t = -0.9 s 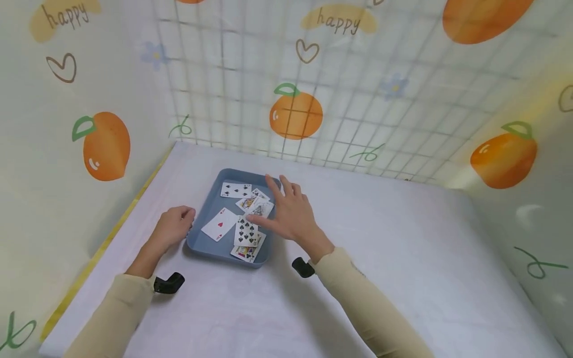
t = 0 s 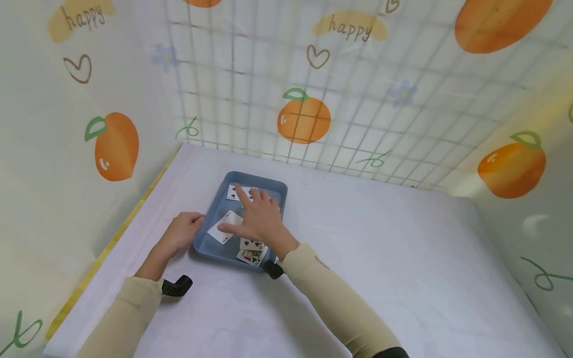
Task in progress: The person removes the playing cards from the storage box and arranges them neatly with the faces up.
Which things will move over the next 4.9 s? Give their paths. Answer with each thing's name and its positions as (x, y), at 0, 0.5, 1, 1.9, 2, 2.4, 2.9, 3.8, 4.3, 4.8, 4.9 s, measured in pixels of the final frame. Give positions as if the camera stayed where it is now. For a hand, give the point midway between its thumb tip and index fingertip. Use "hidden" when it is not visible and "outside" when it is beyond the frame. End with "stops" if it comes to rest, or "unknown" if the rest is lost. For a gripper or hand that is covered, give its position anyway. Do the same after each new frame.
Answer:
ace of hearts card: (225, 227) (225, 227) (225, 227) (222, 230) (223, 231) (223, 230) (223, 232) (223, 233) (223, 232) (239, 212) (248, 210)
right hand: (249, 205) (247, 209) (246, 217) (243, 220) (243, 221) (243, 221) (240, 219) (238, 222) (239, 222) (262, 213) (270, 211)

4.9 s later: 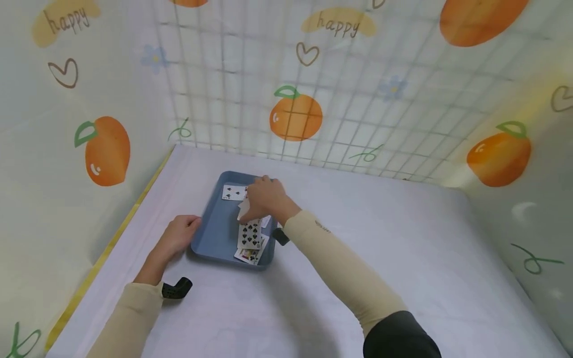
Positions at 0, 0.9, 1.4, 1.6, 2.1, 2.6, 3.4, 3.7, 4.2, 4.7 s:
ace of hearts card: (244, 209) (299, 202) (296, 207) (293, 208) (291, 204) (290, 214) stops
right hand: (266, 209) (311, 202) (309, 208) (308, 209) (304, 208) (308, 201) (294, 196) (284, 195) (272, 202) (264, 217)

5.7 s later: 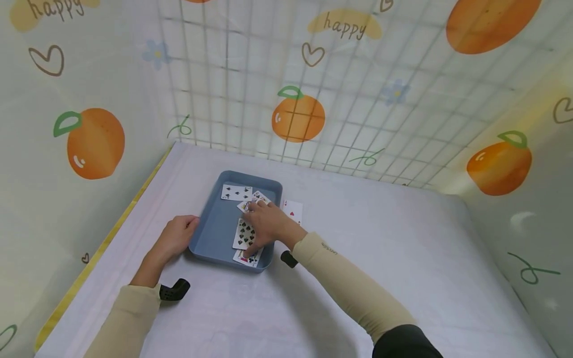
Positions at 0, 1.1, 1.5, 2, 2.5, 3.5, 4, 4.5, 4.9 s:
ten of spades card: (245, 235) (248, 227) (257, 220) (283, 204) (305, 204) (319, 211) stops
right hand: (263, 233) (264, 227) (272, 220) (296, 206) (316, 206) (328, 214) stops

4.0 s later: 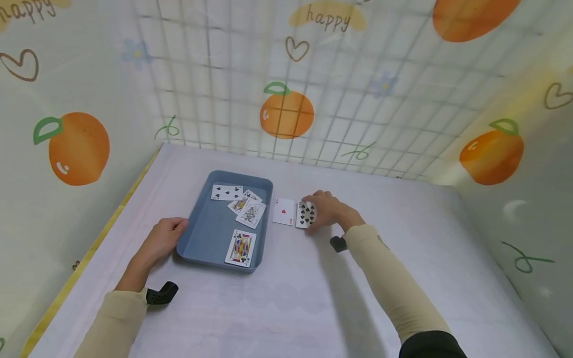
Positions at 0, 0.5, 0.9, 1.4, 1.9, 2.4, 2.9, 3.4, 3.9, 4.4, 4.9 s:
right hand: (321, 214) (319, 214) (320, 214) (316, 205) (300, 198) (290, 198) (281, 199) (275, 201) (270, 204) (266, 207) (267, 210)

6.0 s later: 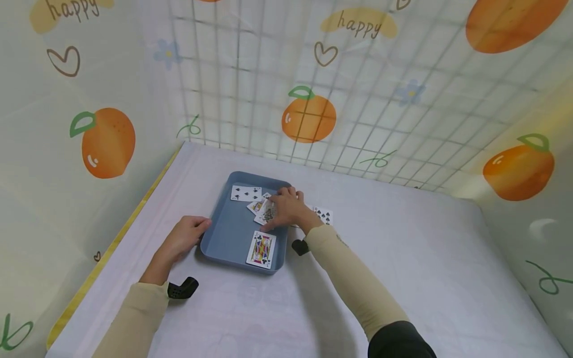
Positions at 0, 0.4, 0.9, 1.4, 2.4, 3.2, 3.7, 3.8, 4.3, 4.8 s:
joker card: (268, 214) (268, 211) (271, 206) (281, 201) (310, 204) (326, 210) (334, 214) (336, 215) (342, 221) (344, 225)
right hand: (284, 213) (285, 211) (288, 206) (298, 201) (325, 205) (341, 211) (349, 216) (351, 217) (357, 222) (359, 226)

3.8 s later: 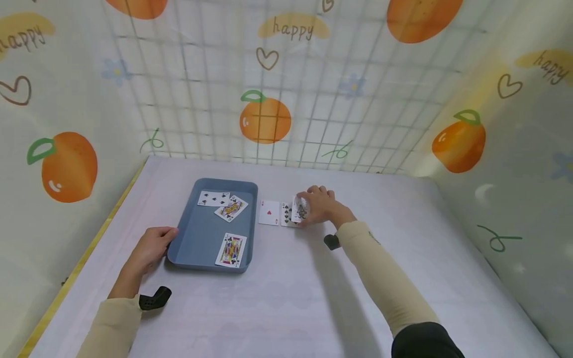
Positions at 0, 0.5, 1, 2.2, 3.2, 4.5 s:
joker card: (301, 209) (308, 214) (310, 217) stops
right hand: (315, 209) (322, 212) (324, 216) (325, 214) (305, 196) (269, 197)

